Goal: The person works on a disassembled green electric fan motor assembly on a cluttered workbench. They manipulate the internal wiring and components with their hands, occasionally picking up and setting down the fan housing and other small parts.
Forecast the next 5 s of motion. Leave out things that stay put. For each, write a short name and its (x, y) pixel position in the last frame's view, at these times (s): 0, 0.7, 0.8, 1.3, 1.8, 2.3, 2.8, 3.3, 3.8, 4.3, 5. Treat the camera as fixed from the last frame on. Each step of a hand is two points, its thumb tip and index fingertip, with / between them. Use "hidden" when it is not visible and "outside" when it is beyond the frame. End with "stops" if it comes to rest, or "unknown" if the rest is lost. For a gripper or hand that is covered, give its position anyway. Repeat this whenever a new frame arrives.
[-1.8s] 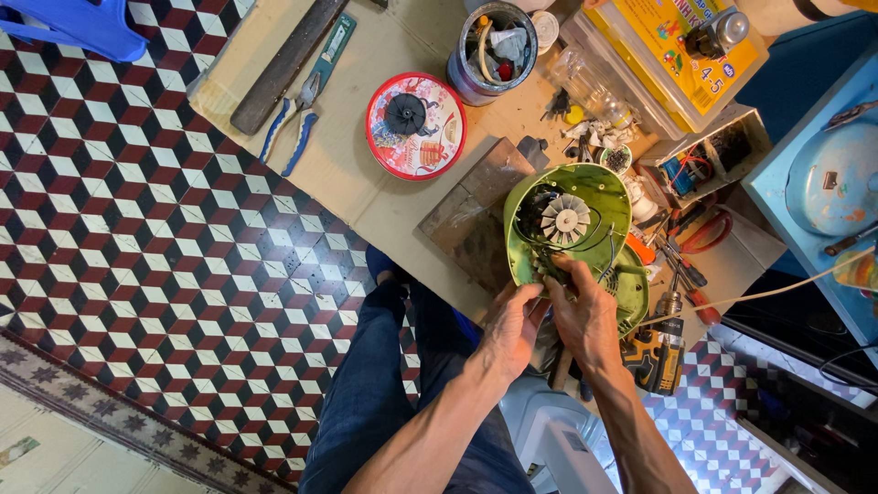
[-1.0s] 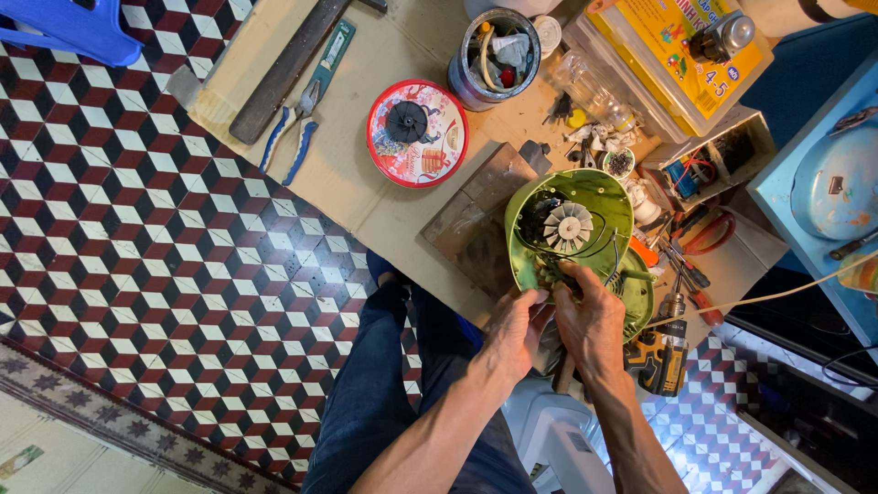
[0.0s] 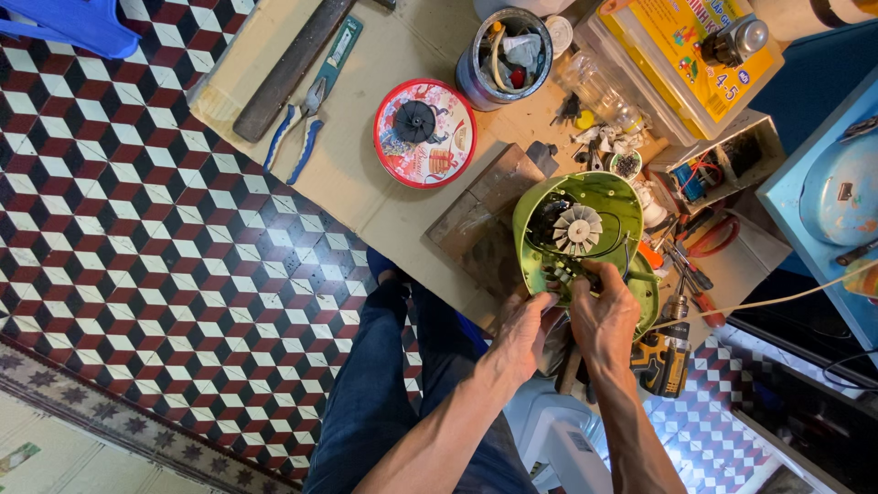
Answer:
green motor housing with fan and wired switch: (578, 235) (566, 234) (561, 234) (530, 229) (523, 237) (519, 239) (509, 235) (528, 245) (535, 254) (552, 254) (553, 252)
left hand: (553, 294)/(547, 286) (538, 286)/(542, 278) (521, 277)/(516, 266) (479, 246)/(483, 236) (461, 242)/(462, 240) (475, 221)/(463, 204) (450, 205)/(444, 196) (497, 218)/(501, 186) (506, 217)/(509, 204) (552, 202)/(535, 193) (551, 191)/(529, 198)
right hand: (583, 278)/(586, 266) (586, 281)/(592, 268) (584, 283)/(589, 269) (575, 287)/(576, 273) (559, 312)/(554, 294) (561, 310)/(561, 291) (548, 306)/(548, 291) (545, 303)/(549, 290) (563, 302)/(573, 289) (582, 290)/(594, 272) (584, 284)/(591, 269)

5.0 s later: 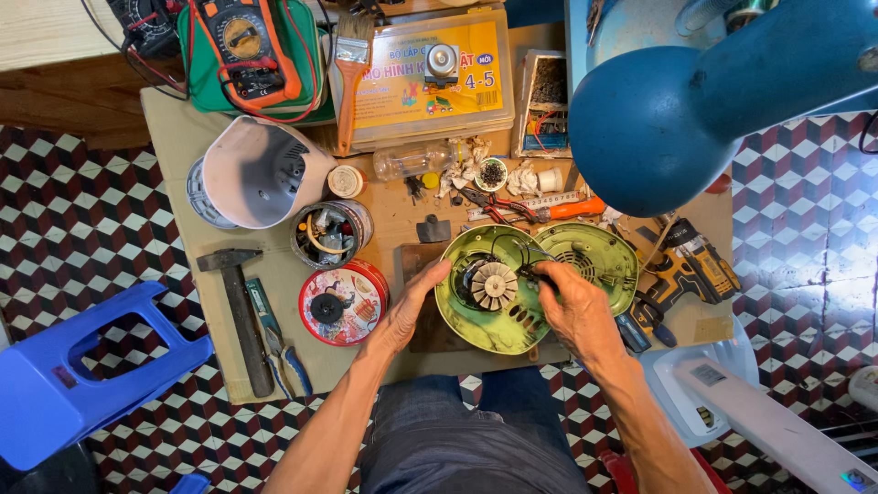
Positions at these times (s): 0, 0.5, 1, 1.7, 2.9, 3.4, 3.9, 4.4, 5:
green motor housing with fan and wired switch: (495, 288) (491, 288) (486, 290) (492, 299) (492, 270) (492, 272) (491, 281) (491, 275) (503, 266)
left hand: (442, 267)/(454, 254) (449, 269)/(455, 242) (459, 238)/(464, 239) (453, 287)/(438, 256) (440, 274)/(426, 257) (443, 275)/(426, 258) (472, 314)/(454, 289) (511, 307)/(515, 288) (527, 301)/(535, 284)
right hand: (541, 287)/(539, 268) (540, 295)/(538, 273) (538, 302)/(534, 275) (547, 314)/(544, 303) (550, 304)/(547, 290) (554, 300)/(552, 287) (553, 300)/(547, 286) (536, 297)/(535, 282) (544, 293)/(541, 280)

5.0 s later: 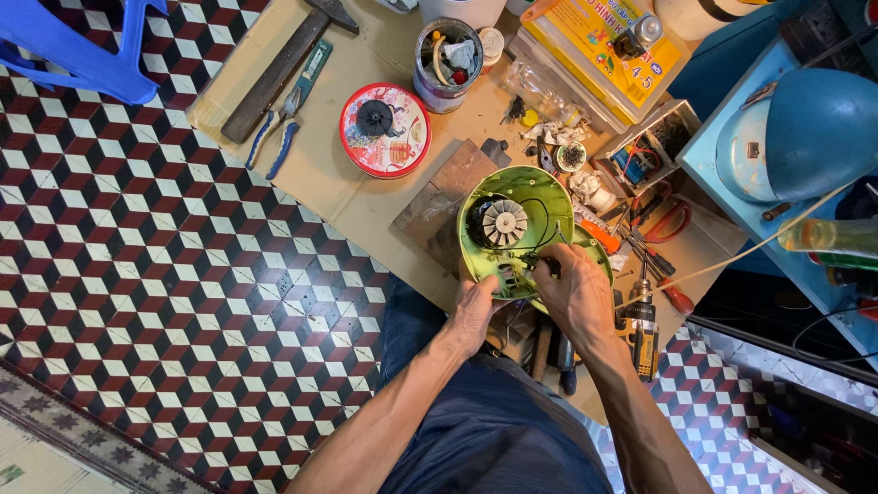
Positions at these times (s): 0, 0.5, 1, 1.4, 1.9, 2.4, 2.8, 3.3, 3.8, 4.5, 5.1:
left hand: (499, 278)/(509, 275) (514, 284)/(487, 236) (511, 287)/(488, 238) (514, 288)/(483, 238) (511, 288)/(485, 236) (501, 282)/(500, 264) (497, 283)/(503, 270) (488, 274)/(487, 263) (474, 240)/(476, 203) (460, 246)/(463, 239) (469, 250)/(463, 232)
right hand: (542, 266)/(543, 258) (564, 270)/(563, 264) (566, 273)/(563, 269) (568, 271)/(563, 265) (567, 270)/(562, 263) (556, 266)/(554, 259) (555, 266)/(553, 260) (552, 270)/(551, 260) (552, 276)/(554, 263) (548, 275)/(551, 262) (522, 266)/(522, 259)

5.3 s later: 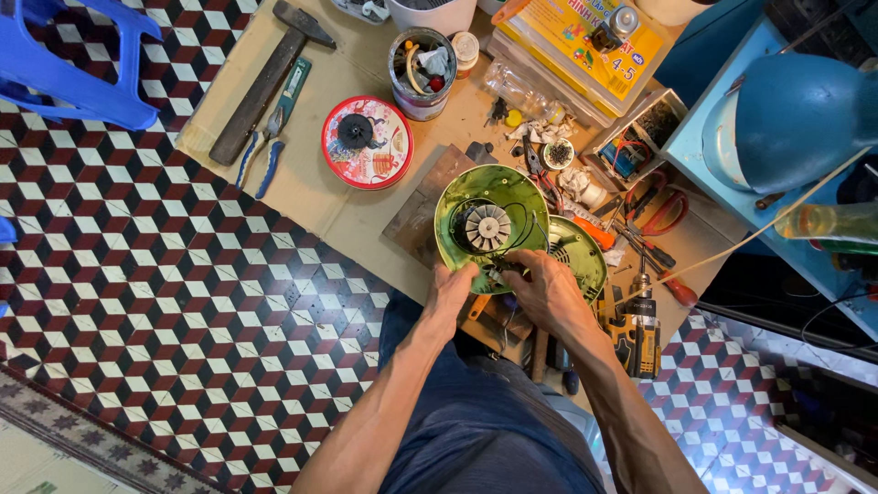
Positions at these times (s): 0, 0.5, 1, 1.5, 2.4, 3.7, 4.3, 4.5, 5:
green motor housing with fan and wired switch: (491, 228) (497, 229) (499, 233) (504, 241) stops
left hand: (473, 269)/(471, 259) (489, 276)/(486, 258) (488, 286)/(497, 272) (497, 290)/(484, 266) (484, 302)/(471, 268) (484, 297)/(480, 279) (476, 288)/(470, 281) (477, 286)/(472, 282) (485, 282)/(481, 282)
right hand: (506, 274)/(509, 260) (525, 274)/(520, 260) (539, 279)/(533, 265) (576, 273)/(565, 269) (507, 294)/(513, 277) (507, 297)/(514, 279) (498, 309)/(507, 276) stops

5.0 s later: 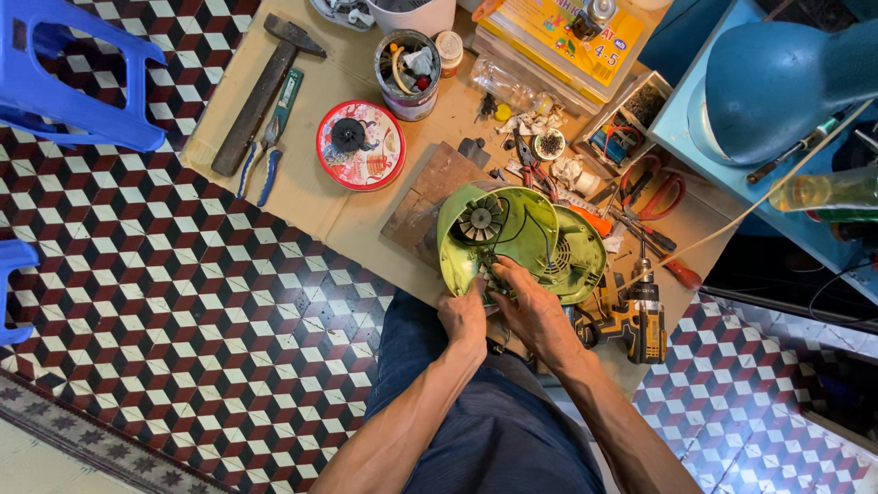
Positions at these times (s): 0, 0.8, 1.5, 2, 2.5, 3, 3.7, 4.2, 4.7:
left hand: (482, 274)/(479, 275) (483, 276)/(493, 288) (490, 280)/(498, 283) (485, 274)/(488, 273) (485, 274)/(487, 264) (487, 276)/(490, 272) (489, 271)/(489, 271) (494, 263)/(489, 256) (480, 269)/(483, 264)
right hand: (494, 298)/(497, 268) (498, 293)/(497, 265) (499, 284)/(499, 262) (505, 284)/(498, 262) (504, 289)/(498, 268) (503, 291)/(503, 258) (499, 294)/(499, 259) (502, 287)/(500, 260) (499, 297)/(497, 259)

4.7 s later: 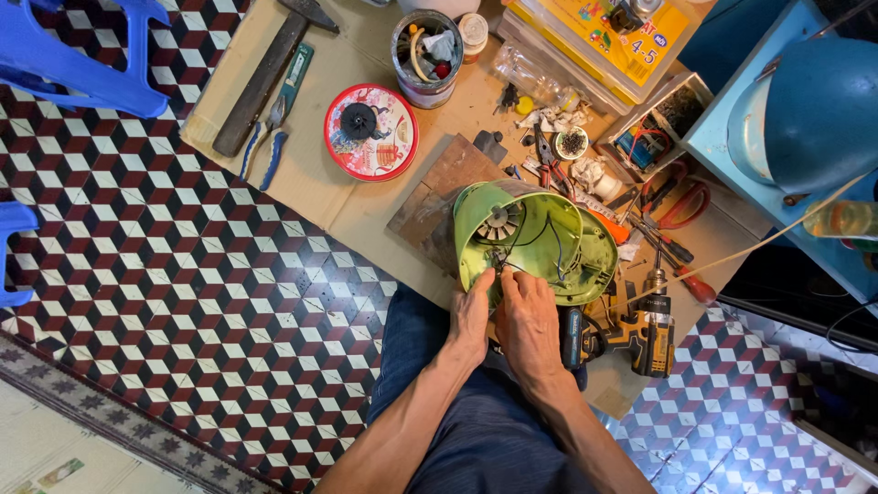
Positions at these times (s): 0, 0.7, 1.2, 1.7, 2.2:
left hand: (488, 272)/(491, 265) (483, 278)/(488, 272) (488, 283)/(489, 276) (497, 288)/(490, 269) (482, 283)/(487, 290)

